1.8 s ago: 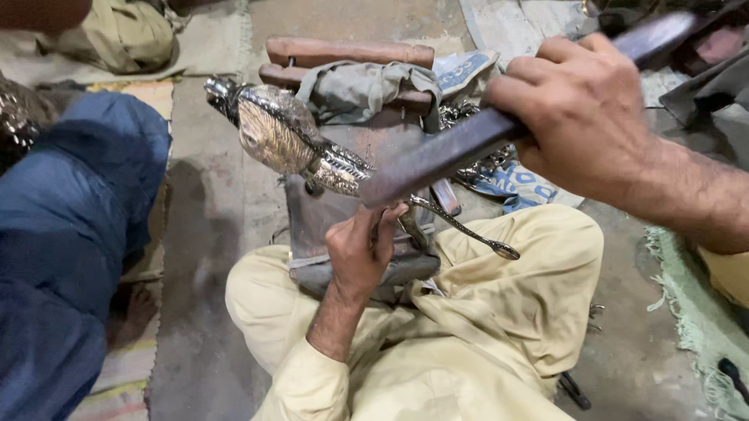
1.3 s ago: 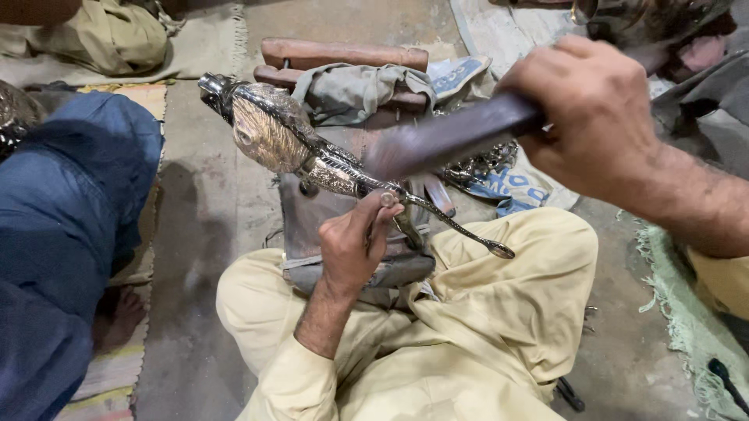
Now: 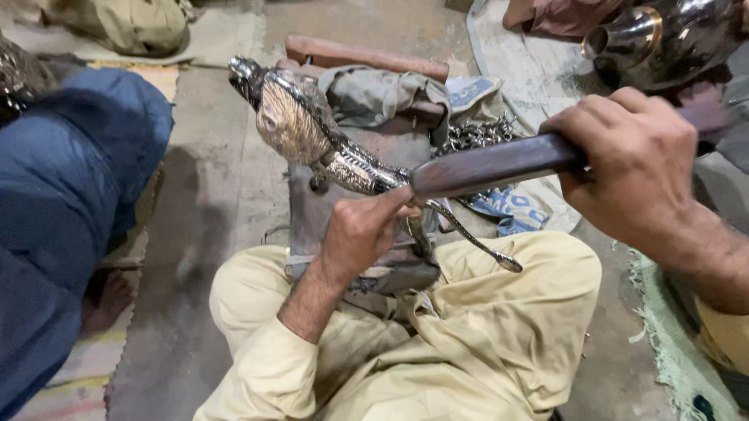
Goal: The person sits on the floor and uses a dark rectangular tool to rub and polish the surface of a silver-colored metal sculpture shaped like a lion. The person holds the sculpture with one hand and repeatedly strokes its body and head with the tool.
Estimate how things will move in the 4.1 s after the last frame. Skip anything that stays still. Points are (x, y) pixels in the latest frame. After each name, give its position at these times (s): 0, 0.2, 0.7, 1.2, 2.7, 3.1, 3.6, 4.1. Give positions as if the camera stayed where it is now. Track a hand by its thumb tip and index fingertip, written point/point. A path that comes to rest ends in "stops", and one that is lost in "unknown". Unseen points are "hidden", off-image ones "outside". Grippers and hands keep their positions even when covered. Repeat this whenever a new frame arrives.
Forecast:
dark rectangular wooden striking bar: (568, 150) (571, 154) (585, 148) (567, 170) (577, 169) (563, 174) (567, 168) (583, 172)
small metal chisel: (406, 201) (406, 203) (424, 200) (423, 198) (428, 191) (427, 184) (432, 184) (436, 188)
left hand: (391, 206)/(412, 180) (388, 208)/(412, 180) (396, 203)/(421, 178) (398, 204)/(425, 181) (410, 203)/(429, 177) (414, 201)/(428, 175) (411, 196)/(432, 173) (420, 204)/(435, 179)
right hand: (565, 154)/(558, 130) (574, 161)/(564, 138) (564, 162)/(572, 134) (588, 174)/(579, 153) (570, 176)/(581, 153) (575, 182)/(561, 145) (571, 177)/(571, 153) (571, 175)/(580, 145)

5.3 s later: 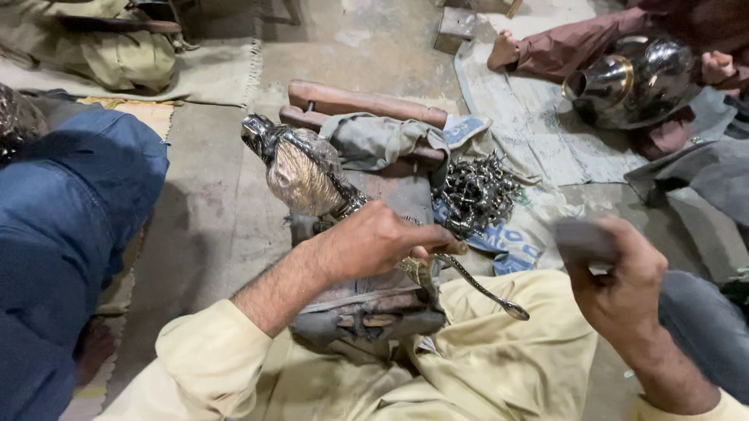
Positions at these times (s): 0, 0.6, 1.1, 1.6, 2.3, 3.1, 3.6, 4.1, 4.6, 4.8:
dark rectangular wooden striking bar: (594, 243) (541, 241) (568, 242) (555, 233) (566, 242) (520, 241) (538, 204) (529, 200) (576, 187) (560, 201)
small metal chisel: (448, 248) (436, 226) (448, 245) (447, 245) (452, 251) (423, 228) (417, 229) (423, 232) (426, 235) (427, 241)
left hand: (415, 249)/(453, 231) (426, 244)/(444, 218) (413, 255)/(453, 234) (409, 253)/(453, 233) (413, 254)/(457, 234) (413, 249)/(422, 219) (404, 247)/(420, 216) (395, 244)/(421, 216) (399, 247)/(425, 223) (401, 249)/(427, 225)
right hand: (567, 245)/(583, 220) (534, 274)/(542, 245) (564, 237)/(561, 219) (567, 241)/(560, 224) (564, 245)/(565, 221) (531, 259)/(525, 234) (546, 206)/(533, 179) (540, 209)/(532, 178) (532, 201)/(538, 192) (532, 212)/(546, 186)

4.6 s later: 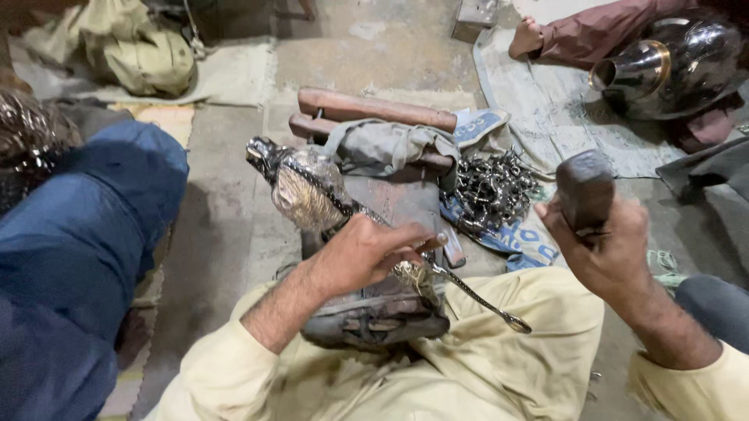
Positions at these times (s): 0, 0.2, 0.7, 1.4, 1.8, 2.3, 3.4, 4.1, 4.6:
dark rectangular wooden striking bar: (588, 196) (571, 211) (551, 231) (505, 240) (510, 195) (498, 164) (538, 164) (550, 167) (525, 178)
small metal chisel: (431, 244) (431, 250) (427, 248) (385, 239) (394, 254) (396, 254) (400, 265) (407, 261) (412, 250)
left hand: (404, 255)/(429, 232) (406, 257)/(431, 234) (400, 260)/(428, 241) (399, 257)/(389, 232) (410, 255)/(397, 237) (415, 255)/(396, 237) (413, 257)/(402, 235) (416, 252)/(408, 234) (421, 256)/(409, 240)
right hand: (541, 210)/(547, 201) (541, 221)/(556, 194) (563, 237)/(553, 211) (505, 270)/(513, 250) (519, 207)/(514, 178) (507, 174)/(488, 149) (529, 172)/(514, 155) (541, 171)/(526, 158) (549, 180)/(521, 149)

